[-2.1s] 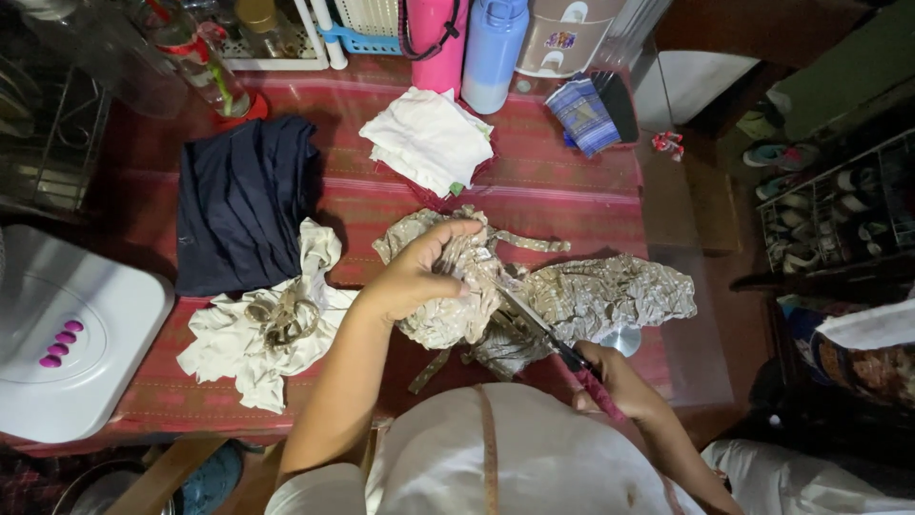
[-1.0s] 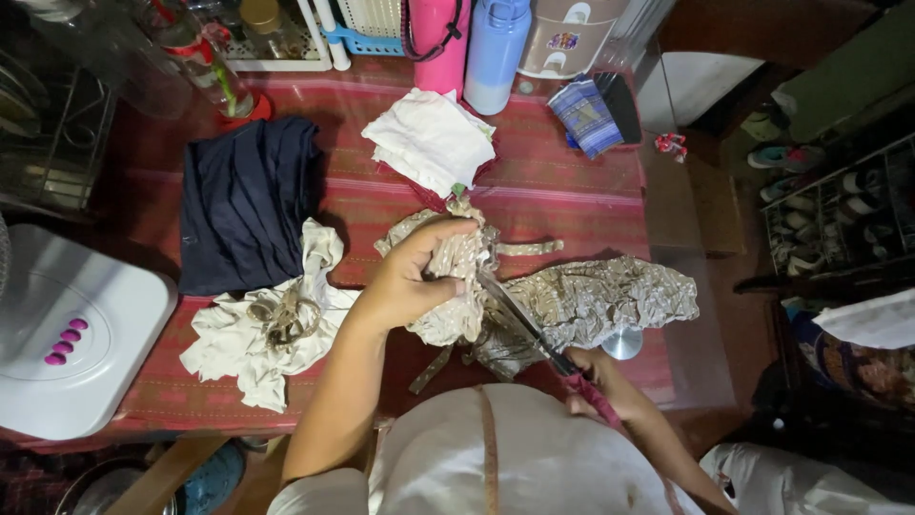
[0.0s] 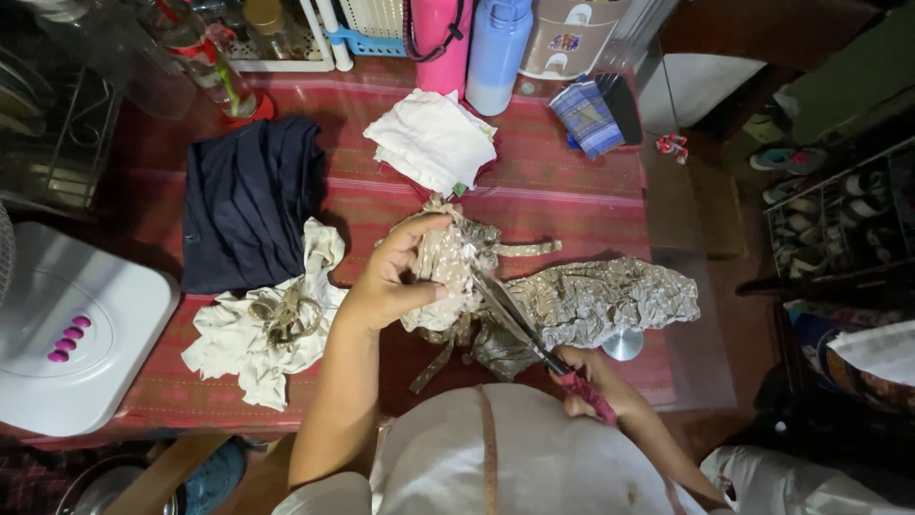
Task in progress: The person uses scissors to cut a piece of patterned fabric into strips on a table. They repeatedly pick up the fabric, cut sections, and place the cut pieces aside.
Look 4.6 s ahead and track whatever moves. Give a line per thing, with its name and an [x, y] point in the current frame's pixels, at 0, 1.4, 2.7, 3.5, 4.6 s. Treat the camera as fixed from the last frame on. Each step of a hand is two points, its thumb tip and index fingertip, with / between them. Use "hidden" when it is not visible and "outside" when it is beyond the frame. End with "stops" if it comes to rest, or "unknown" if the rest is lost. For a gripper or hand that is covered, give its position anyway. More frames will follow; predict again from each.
scissors with red and black handles: [549, 358] [548, 359] [517, 353] [534, 299] hidden
small beige dotted fabric piece: [449, 275] [399, 261] [404, 271] [424, 271] [464, 257]
left hand: [446, 287]/[445, 222] [389, 220]/[377, 225] [345, 291]/[344, 285] [395, 287]/[378, 277] [378, 268]/[372, 265]
right hand: [557, 405]/[575, 383] [552, 395]/[553, 387] [511, 388]/[524, 381] [537, 327]/[554, 327] [502, 228]/[499, 224]

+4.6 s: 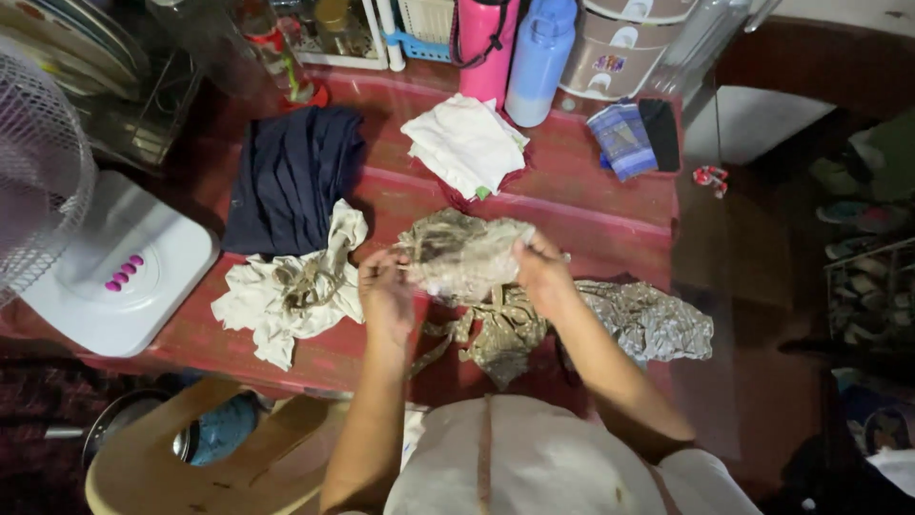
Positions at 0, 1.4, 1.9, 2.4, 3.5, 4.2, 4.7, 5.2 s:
scissors with red and black handles: hidden [585, 344] [585, 344] [585, 344] [585, 337] [597, 342] [629, 370] [605, 385]
small beige dotted fabric piece: [472, 257] [532, 255] [546, 260] [547, 262] [538, 273] [534, 271] [547, 268] [530, 256]
left hand: [389, 255]/[383, 251] [491, 279]/[491, 292] [523, 293]/[511, 282] [527, 308]/[519, 264] [507, 292]/[507, 269] [504, 295]/[505, 282] [521, 289]/[533, 265] [517, 278]/[526, 243]
right hand: [514, 236]/[511, 232] [552, 228]/[543, 211] [568, 234]/[555, 213] [573, 220]/[568, 211] [554, 374]/[574, 360] [585, 373]/[594, 359] [612, 395]/[618, 397] [589, 420]/[605, 419]

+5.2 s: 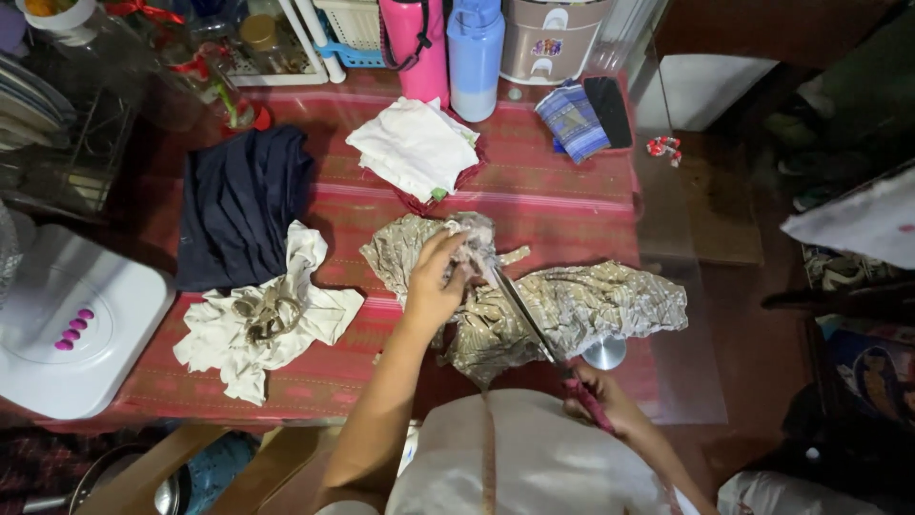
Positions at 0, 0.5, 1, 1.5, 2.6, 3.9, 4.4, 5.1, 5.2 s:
scissors with red and black handles: [559, 365] [553, 370] [539, 360] [534, 360] [527, 362] [516, 362] stops
small beige dotted fabric piece: [472, 246] [462, 253] [471, 261] [470, 261] [449, 257] [461, 263] [463, 261] [452, 259] [459, 262]
left hand: [463, 270]/[465, 233] [472, 286]/[447, 220] [488, 295]/[454, 233] [485, 299]/[452, 235] [451, 299]/[431, 241] [477, 316]/[421, 238] [479, 307]/[429, 234] [447, 282]/[424, 233] [448, 288]/[426, 237]
right hand: [559, 403]/[575, 399] [558, 409]/[549, 383] [536, 398]/[551, 384] [533, 400]/[546, 386] [534, 411]/[530, 377] [515, 402]/[528, 389] [508, 395]/[526, 387] [518, 391]/[536, 382] [519, 404]/[531, 387]

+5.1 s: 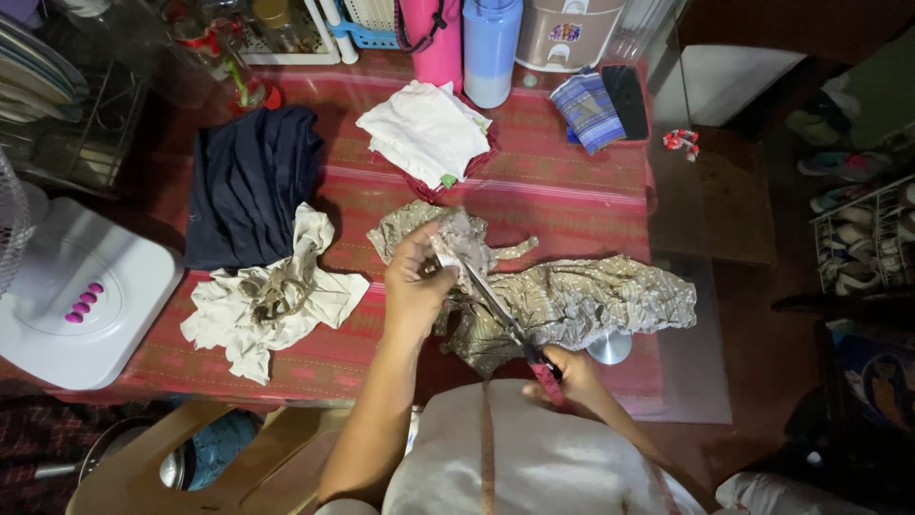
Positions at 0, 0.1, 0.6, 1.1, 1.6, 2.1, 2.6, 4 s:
left hand: [458, 269]/[436, 218] [458, 275]/[438, 222] [461, 281]/[438, 222] [465, 287]/[438, 225] [452, 258]/[441, 230] [437, 272]/[433, 224] [444, 290]/[442, 227] [434, 252]/[422, 238]

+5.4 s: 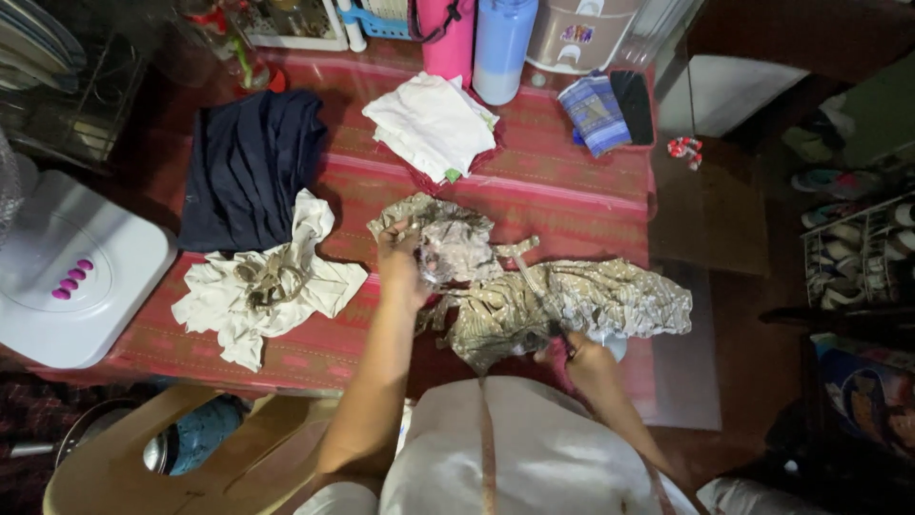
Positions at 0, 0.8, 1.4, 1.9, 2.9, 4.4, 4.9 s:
scissors with red and black handles: [552, 318] [573, 300] [573, 300] [573, 300] [584, 308] [534, 340] [533, 344]
small beige dotted fabric piece: [457, 252] [456, 268] [480, 233] [478, 258] [481, 259] [496, 262] [497, 265]
left hand: [417, 233]/[406, 225] [436, 285]/[435, 293] [429, 269]/[412, 252] [443, 287]/[422, 254] [446, 281]/[443, 280] [461, 270]/[465, 261] [462, 267]/[467, 262]
right hand: [543, 347]/[564, 356] [468, 262]/[485, 250] [538, 221]/[549, 211] [567, 355]/[580, 337] [599, 341]/[599, 335] [536, 387]/[543, 379] [532, 381]/[552, 380]

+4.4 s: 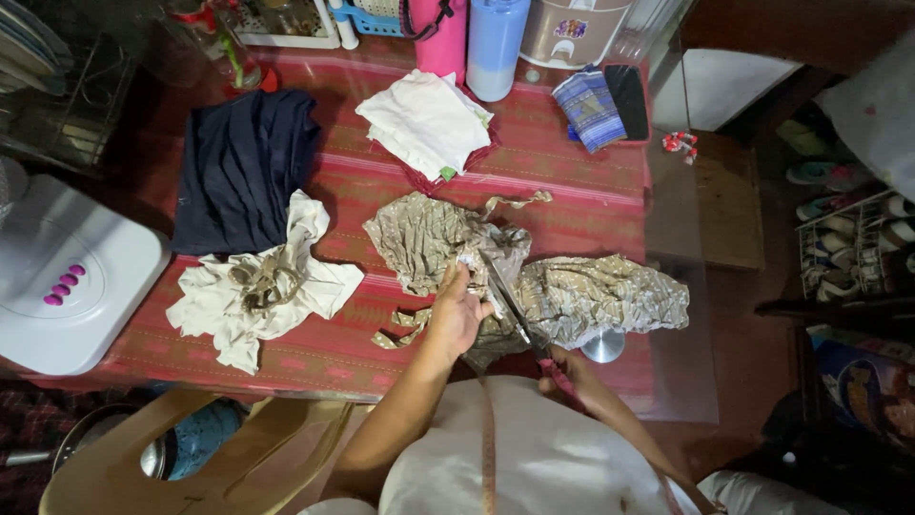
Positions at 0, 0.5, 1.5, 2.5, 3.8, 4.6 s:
scissors with red and black handles: [533, 339] [532, 343] [527, 336] [597, 309] [592, 251] [592, 251]
small beige dotted fabric piece: [493, 260] [495, 263] [498, 262] [431, 295] [446, 282] [470, 245]
narrow beige fabric strip: [466, 263] [466, 265] [465, 265] [230, 217] [266, 264] [266, 264]
left hand: [459, 269]/[463, 260] [459, 266]/[464, 261] [463, 268]/[470, 265] [151, 208]/[150, 207] [440, 269]/[440, 258] [367, 238]/[362, 231]
right hand: [535, 386]/[542, 378] [531, 380]/[551, 378] [523, 374]/[537, 366] [596, 330]/[609, 334] [489, 289]/[512, 241] [586, 209]/[584, 214]

